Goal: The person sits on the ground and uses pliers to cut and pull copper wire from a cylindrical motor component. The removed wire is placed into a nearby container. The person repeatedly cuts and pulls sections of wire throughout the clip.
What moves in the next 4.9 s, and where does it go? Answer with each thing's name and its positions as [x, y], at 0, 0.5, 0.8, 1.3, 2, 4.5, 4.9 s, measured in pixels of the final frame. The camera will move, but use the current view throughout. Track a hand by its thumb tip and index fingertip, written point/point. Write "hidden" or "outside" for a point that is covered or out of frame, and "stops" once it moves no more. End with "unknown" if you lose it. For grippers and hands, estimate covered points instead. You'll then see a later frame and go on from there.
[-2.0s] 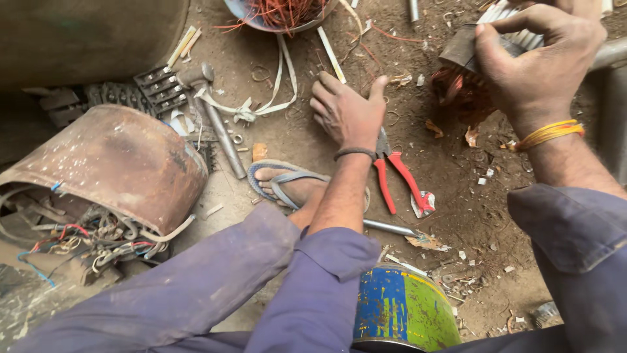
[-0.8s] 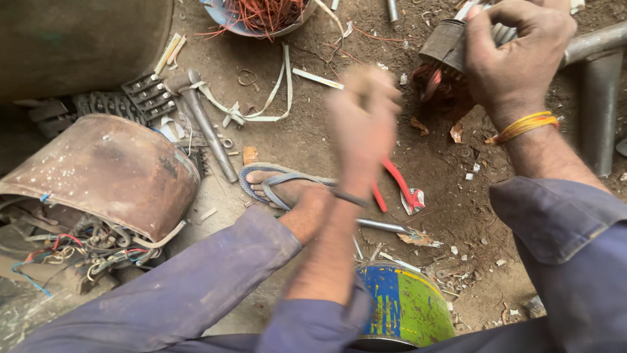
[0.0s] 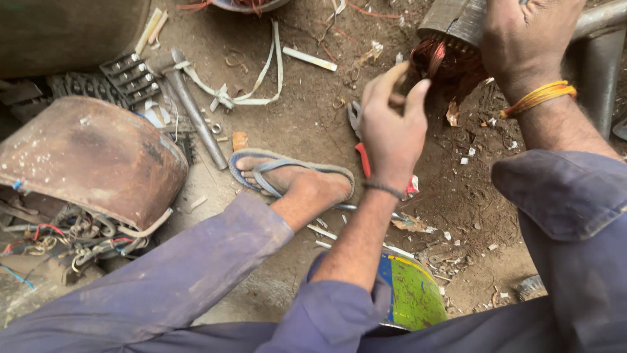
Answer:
cylindrical motor stator: [457, 29] [496, 50] [489, 59] [501, 53] [500, 4] hidden [435, 21]
red-handled pliers: [362, 149] [362, 149] [358, 152] [359, 151] [384, 174] [404, 149] [401, 170]
left hand: [425, 83]/[409, 65] [410, 121]/[394, 108] [402, 161]/[344, 142] [389, 150]/[394, 154] [410, 201]/[404, 157] [439, 188]/[432, 207] [431, 210]/[430, 212]
right hand: outside/[513, 15] [568, 40]/outside [550, 40]/[549, 18] [490, 15]/outside [497, 23]/outside unknown

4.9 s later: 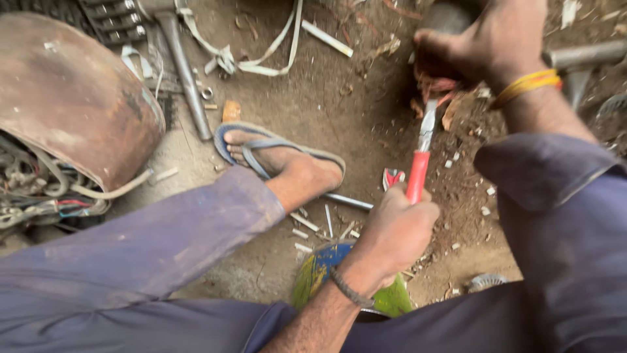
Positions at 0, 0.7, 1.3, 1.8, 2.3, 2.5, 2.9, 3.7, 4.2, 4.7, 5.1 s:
cylindrical motor stator: [446, 41] [450, 35] [467, 28] [447, 42] [429, 54] [424, 50] [429, 43] [415, 47] stops
red-handled pliers: [420, 162] [402, 170] stops
left hand: [430, 207]/[426, 209] [421, 84]/[429, 86] [425, 52]/[451, 65] [418, 65]/[440, 86] [410, 91]/[419, 116] [404, 99]/[412, 124] [398, 98]/[396, 104] [432, 122]/[419, 124] [417, 123]/[419, 113] [400, 108]/[396, 100] [487, 193]/[455, 214]
right hand: [432, 38]/[466, 3] [438, 21]/outside [464, 20]/[483, 3] unknown

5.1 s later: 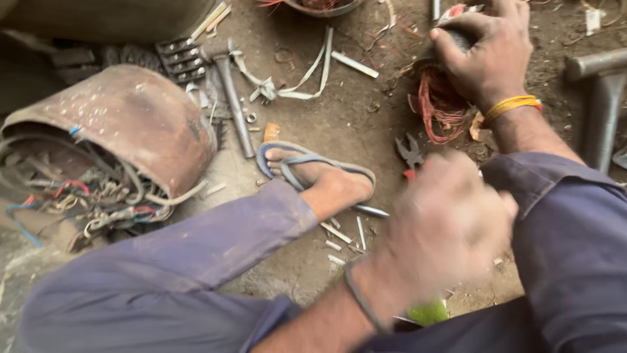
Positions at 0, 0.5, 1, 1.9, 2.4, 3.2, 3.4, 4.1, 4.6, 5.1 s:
cylindrical motor stator: [443, 57] [438, 54] [439, 55] [441, 56] [463, 57] [436, 62] [434, 62] [453, 49] [447, 47] [455, 45]
copper wire bundle: hidden hidden hidden hidden hidden [407, 95] [394, 94] [324, 87] hidden hidden
copper wire bundle: hidden hidden hidden hidden hidden hidden hidden hidden [414, 87] [400, 152]
left hand: [509, 184]/[480, 206] [433, 121]/[433, 118] [449, 117]/[441, 119] [445, 121]/[439, 106] [467, 236]/[451, 251] [436, 131]/[427, 128] [436, 118]/[421, 128] [351, 142]/[345, 158] [435, 139]/[423, 131] [419, 199]/[407, 223]
right hand: [442, 44]/[448, 29] [441, 37]/[448, 24] [438, 42]/[446, 29] [426, 57]/[445, 41] [422, 43]/[456, 14] [412, 63]/[433, 31] [408, 65]/[432, 33] [433, 46]/[466, 16] [426, 41]/[469, 26] [436, 35]/[477, 26]

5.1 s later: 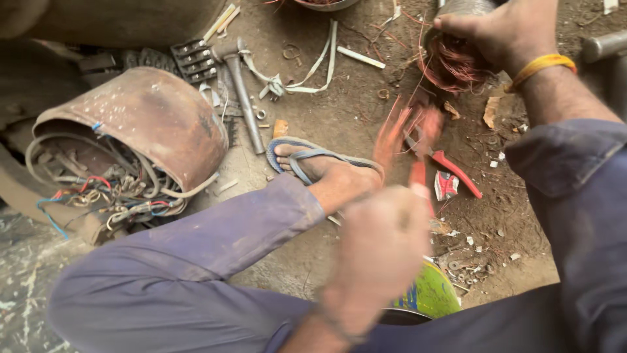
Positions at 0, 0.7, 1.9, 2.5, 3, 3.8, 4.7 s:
cylindrical motor stator: [462, 34] [445, 38] [457, 38] [456, 39] [455, 43] [462, 38] [468, 29]
thick copper wire bundle: hidden hidden hidden hidden hidden [426, 63] [440, 83]
left hand: [424, 187]/[413, 213] [468, 82]/[421, 40] outside [443, 78]/[439, 84] [415, 72]/[433, 83] [439, 69]/[442, 75] [436, 65]/[455, 74]
right hand: [442, 24]/[486, 13] [460, 6]/[460, 10] outside [446, 5]/outside [439, 21]/[473, 10] [453, 29]/[485, 10] [456, 25]/outside

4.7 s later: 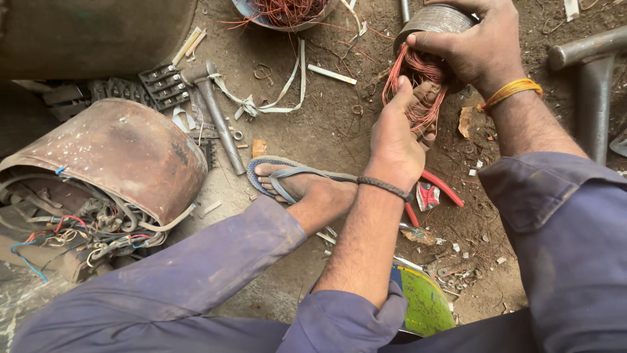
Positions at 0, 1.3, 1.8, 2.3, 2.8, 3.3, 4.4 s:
red-handled pliers: [426, 182] [426, 182] [426, 182] [426, 182] [442, 168] [440, 142] [432, 138]
thick copper wire bundle: [411, 98] outside hidden hidden hidden hidden hidden
left hand: [405, 81]/[425, 88] outside/[263, 58] outside [398, 162]/[372, 159] [406, 178]/[405, 192] [452, 167]/[444, 170] [380, 222]/[383, 189]
right hand: [420, 42]/[440, 6] [413, 40]/[437, 5] outside/[432, 8] outside outside outside/[439, 2] outside/[435, 0]

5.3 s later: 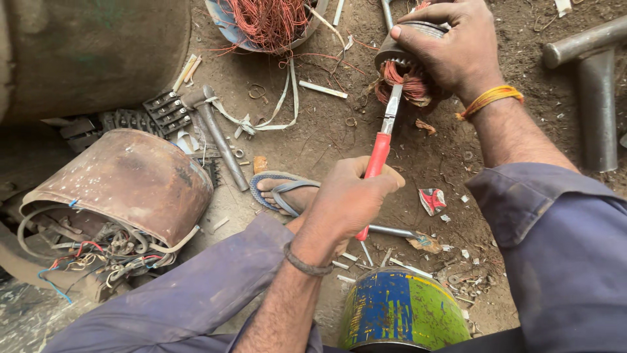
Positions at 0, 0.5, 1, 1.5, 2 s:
red-handled pliers: [380, 152] [378, 153] [389, 172] [356, 251] [409, 157]
left hand: [393, 181]/[396, 186] [397, 166]/[384, 183] [412, 195]/[408, 203] [384, 284]/[381, 278] [431, 186]/[427, 192]
right hand: [403, 37]/[410, 20] [391, 72]/[407, 32] [388, 73]/[406, 37] [392, 46]/[421, 19] [420, 8]/[417, 17]

